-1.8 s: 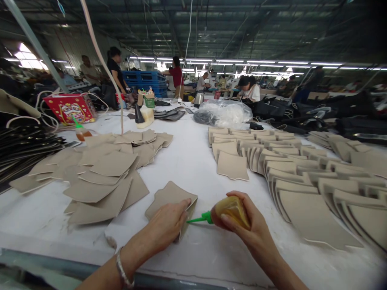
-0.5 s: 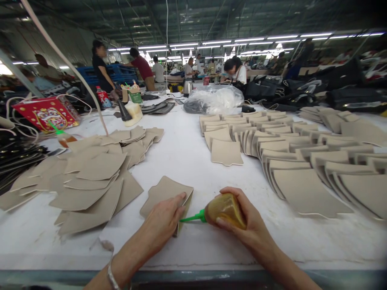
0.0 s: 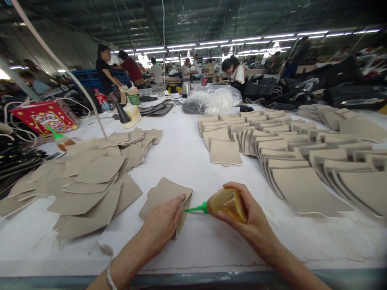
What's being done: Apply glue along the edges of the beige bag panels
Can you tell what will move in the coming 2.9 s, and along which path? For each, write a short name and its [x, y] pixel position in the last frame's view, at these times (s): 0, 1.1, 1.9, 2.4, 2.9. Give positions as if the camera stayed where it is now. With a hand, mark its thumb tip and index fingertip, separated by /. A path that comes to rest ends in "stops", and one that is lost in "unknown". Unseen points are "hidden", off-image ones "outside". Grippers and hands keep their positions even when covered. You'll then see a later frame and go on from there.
amber glue bottle with green nozzle: [226, 205] [229, 193] [227, 200] [226, 198] [245, 198]
left hand: [181, 206]/[186, 196] [180, 206]/[186, 198] [179, 204]/[186, 198] [174, 200]/[179, 197] [171, 198]/[174, 193]
right hand: [219, 211]/[225, 190] [221, 199]/[228, 180] [221, 201]/[227, 184] [225, 195]/[228, 187] [249, 185]/[241, 183]

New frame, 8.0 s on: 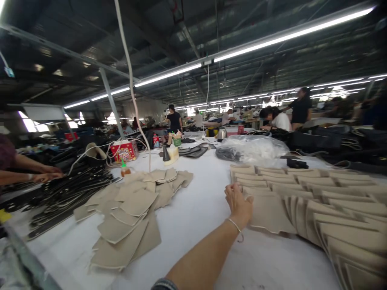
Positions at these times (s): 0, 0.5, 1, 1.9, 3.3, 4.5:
beige bag panel: [267, 211] [268, 229] stops
beige bag panel: [138, 201] [128, 209] [181, 270] [178, 269] [177, 269] [175, 266]
left hand: [250, 200]/[239, 187] [149, 207]/[146, 203] outside outside [191, 284]/[210, 277] [192, 285]/[213, 279]

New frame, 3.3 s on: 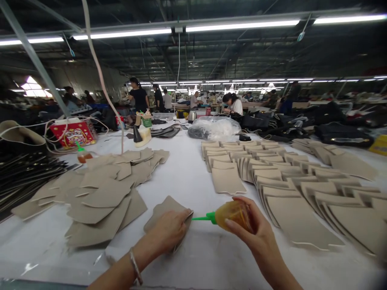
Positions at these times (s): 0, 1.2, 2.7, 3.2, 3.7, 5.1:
amber glue bottle with green nozzle: [232, 216] [222, 214] [220, 234] [221, 233] [215, 242] [227, 220]
right hand: [226, 217]/[234, 199] [214, 216]/[221, 199] [215, 236]/[220, 217] [214, 238]/[220, 219] [213, 243]/[218, 222] [221, 223]/[227, 206]

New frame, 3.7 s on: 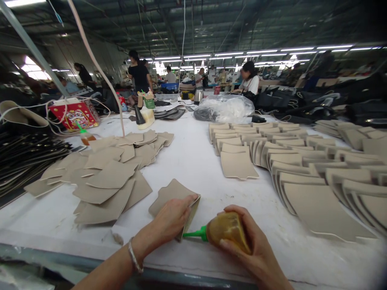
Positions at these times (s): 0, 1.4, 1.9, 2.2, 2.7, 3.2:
amber glue bottle with green nozzle: [227, 231] [241, 209] [240, 204] [239, 210] [232, 225] [235, 231]
right hand: [225, 233]/[230, 210] [233, 212]/[241, 194] [233, 208]/[242, 191] [233, 211]/[241, 196] [228, 227]/[234, 207] [231, 235]/[237, 215]

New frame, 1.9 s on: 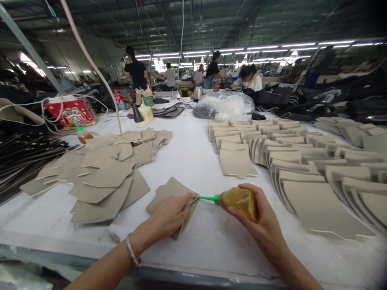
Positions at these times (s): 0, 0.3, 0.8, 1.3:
amber glue bottle with green nozzle: [238, 202] [237, 208] [229, 224] [233, 230]
right hand: [231, 206]/[240, 189] [230, 210]/[239, 194] [225, 226]/[232, 206] [228, 234]/[235, 213]

